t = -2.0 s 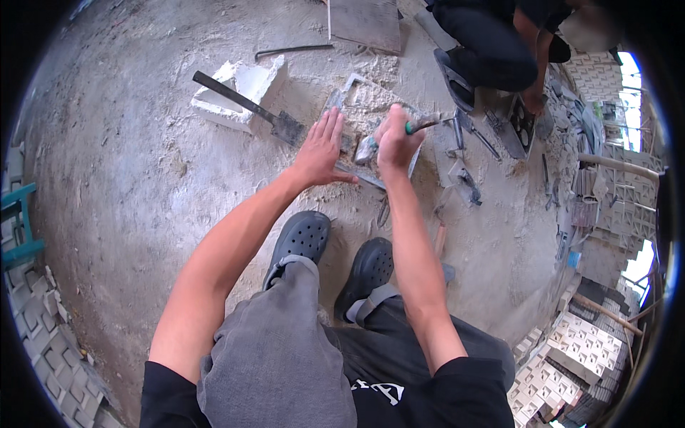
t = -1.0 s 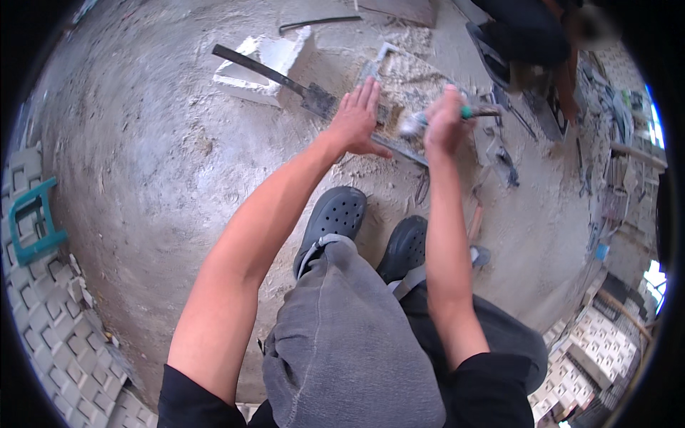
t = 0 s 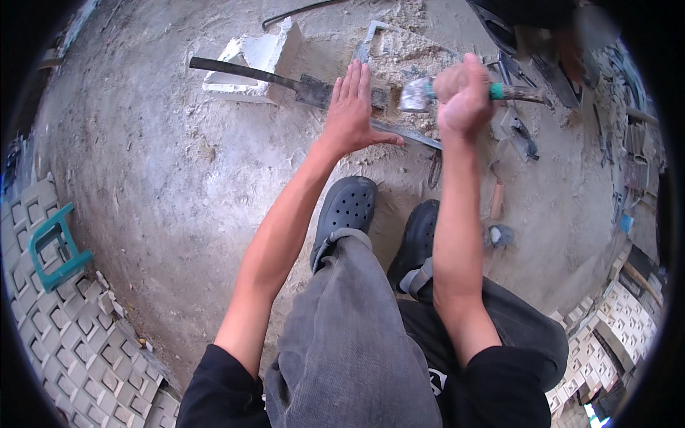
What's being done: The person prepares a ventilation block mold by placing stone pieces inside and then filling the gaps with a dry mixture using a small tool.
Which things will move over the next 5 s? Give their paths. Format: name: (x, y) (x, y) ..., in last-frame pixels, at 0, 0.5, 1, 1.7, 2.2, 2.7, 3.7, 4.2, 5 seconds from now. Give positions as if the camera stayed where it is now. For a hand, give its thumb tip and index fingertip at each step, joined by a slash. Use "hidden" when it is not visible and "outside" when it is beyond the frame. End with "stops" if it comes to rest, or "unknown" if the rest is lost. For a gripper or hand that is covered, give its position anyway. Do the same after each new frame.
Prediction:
chisel-like tamping tool with green-wrapped handle: (469, 92) (439, 82) (447, 76) (436, 82) (462, 79) (432, 73) (441, 101) (404, 102) (414, 88)
right hand: (466, 57)/(461, 92) (429, 52)/(430, 85) (429, 41)/(433, 80) (431, 54)/(427, 75) (461, 29)/(468, 72) (416, 34)/(433, 76) (423, 67)/(423, 104) (382, 79)/(385, 107) (396, 58)/(401, 91)

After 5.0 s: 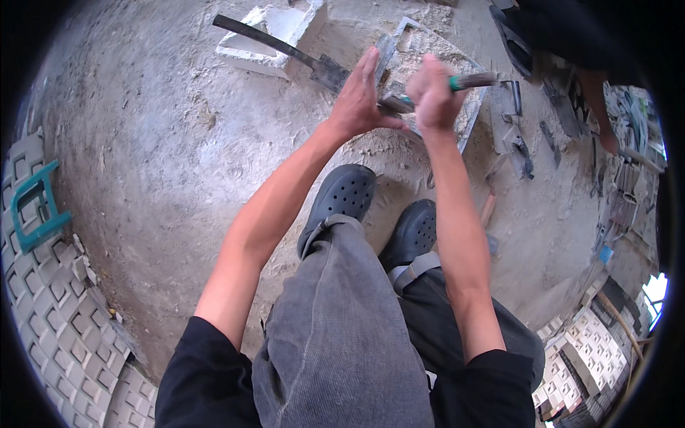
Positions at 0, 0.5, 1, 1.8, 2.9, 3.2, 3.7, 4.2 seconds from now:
chisel-like tamping tool with green-wrapped handle: (439, 89) (441, 62) (442, 54) (475, 56) (460, 55) (464, 50) (444, 56) (421, 61)
left hand: (404, 126)/(372, 47) (413, 127)/(381, 53) (414, 129)/(373, 54) (418, 116)/(374, 49) stops
right hand: (427, 57)/(426, 89) (430, 30)/(433, 61) (436, 25)/(436, 52) (475, 24)/(465, 48) (441, 20)/(442, 52) (449, 16)/(453, 49) (441, 18)/(444, 48) (393, 39)/(399, 65)

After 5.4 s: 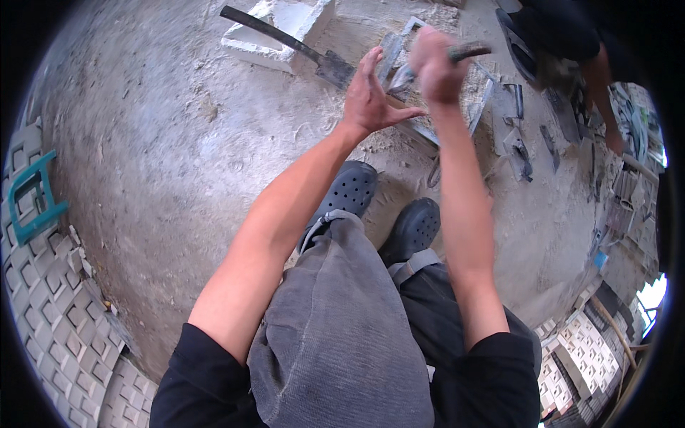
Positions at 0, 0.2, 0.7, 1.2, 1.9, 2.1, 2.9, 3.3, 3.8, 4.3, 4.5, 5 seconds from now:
chisel-like tamping tool with green-wrapped handle: (439, 61) (453, 58) (463, 80) (484, 95) (448, 66) (456, 93) (439, 81) (460, 81) (473, 87) (470, 99) (531, 113) (527, 135)
left hand: (417, 112)/(374, 47) (419, 115)/(375, 48) (414, 131)/(396, 56) (410, 135)/(396, 57) (405, 132)/(383, 51) (403, 137)/(392, 55) (374, 129)/(387, 58) (383, 141)/(394, 67) (394, 138)/(408, 64) (397, 135)/(403, 65) (393, 167)/(428, 119) (413, 166)/(452, 121)
right hand: (431, 30)/(432, 64) (449, 25)/(451, 61) (457, 48)/(459, 82) (477, 67)/(468, 97) (433, 37)/(426, 61) (449, 58)/(441, 83) (419, 72)/(421, 83) (439, 57)/(436, 83) (456, 66)/(453, 94) (454, 77)/(454, 107) (530, 88)/(520, 120) (532, 113)/(527, 142)

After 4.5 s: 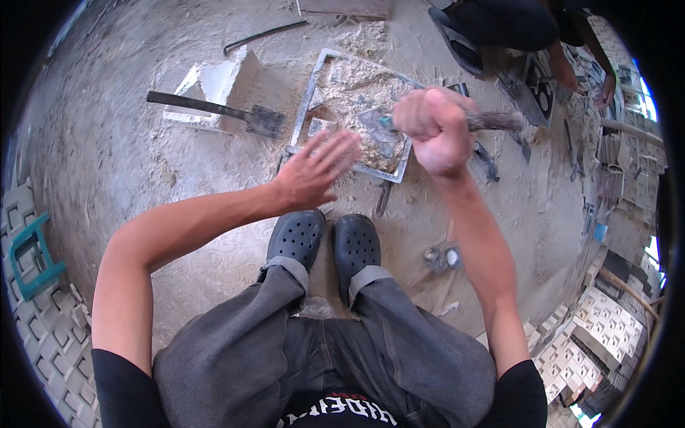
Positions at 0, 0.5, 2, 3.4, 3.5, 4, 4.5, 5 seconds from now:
chisel-like tamping tool with green-wrapped handle: (441, 121) (459, 142) (412, 141) (427, 131) (406, 140) (399, 126) (406, 118) (427, 127)
left hand: (337, 205)/(359, 150) (355, 201)/(385, 146) unknown
right hand: (431, 91)/(432, 132) (459, 115)/(461, 149) (386, 122)/(390, 149) (404, 105)/(408, 140) (389, 113)/(395, 145) (384, 99)/(389, 131) (381, 91)/(389, 126) (408, 96)/(401, 127)

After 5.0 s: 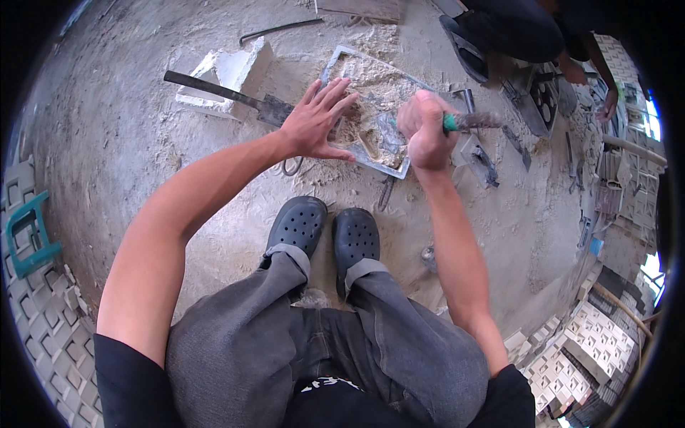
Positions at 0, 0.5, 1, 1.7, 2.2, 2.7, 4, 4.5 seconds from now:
chisel-like tamping tool with green-wrapped handle: (437, 124) (404, 135) (410, 133) (430, 123) (403, 116) (398, 113) (388, 107) (390, 88)
right hand: (421, 94)/(413, 122) (389, 109)/(383, 130) (392, 108)/(394, 134) (417, 92)/(413, 128) (389, 90)/(387, 119) (378, 93)/(377, 115) (368, 94)/(375, 120) (367, 66)/(366, 94)

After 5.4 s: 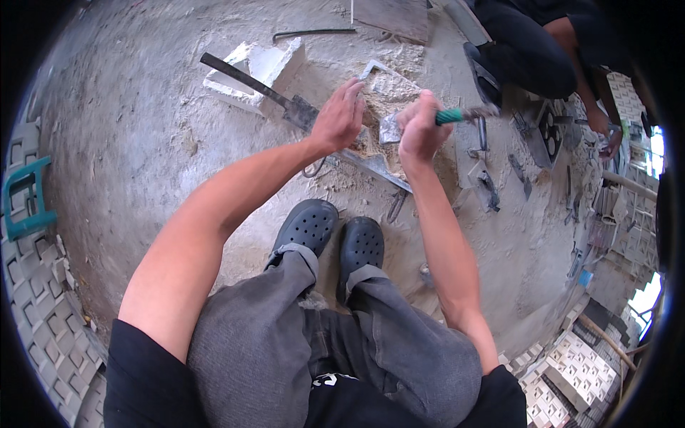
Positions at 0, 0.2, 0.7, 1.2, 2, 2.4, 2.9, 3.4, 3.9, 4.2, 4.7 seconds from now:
chisel-like tamping tool with green-wrapped handle: (437, 119) (407, 131) (446, 112) (451, 136) (468, 140) (447, 104) (408, 89) (449, 90) (432, 98) (435, 101) (408, 84)
left hand: (361, 101)/(360, 83) (362, 101)/(361, 84) (357, 94)/(353, 84) (355, 116)/(360, 94) (369, 178)/(365, 107) unknown
right hand: (427, 91)/(414, 116) (394, 108)/(388, 125) (444, 72)/(440, 114) (458, 105)/(445, 141) (472, 107)/(459, 145) (440, 70)/(427, 103) (391, 59)/(390, 90) (449, 56)/(451, 92) (428, 68)/(425, 95) (435, 70)/(434, 103) (398, 56)/(394, 84)

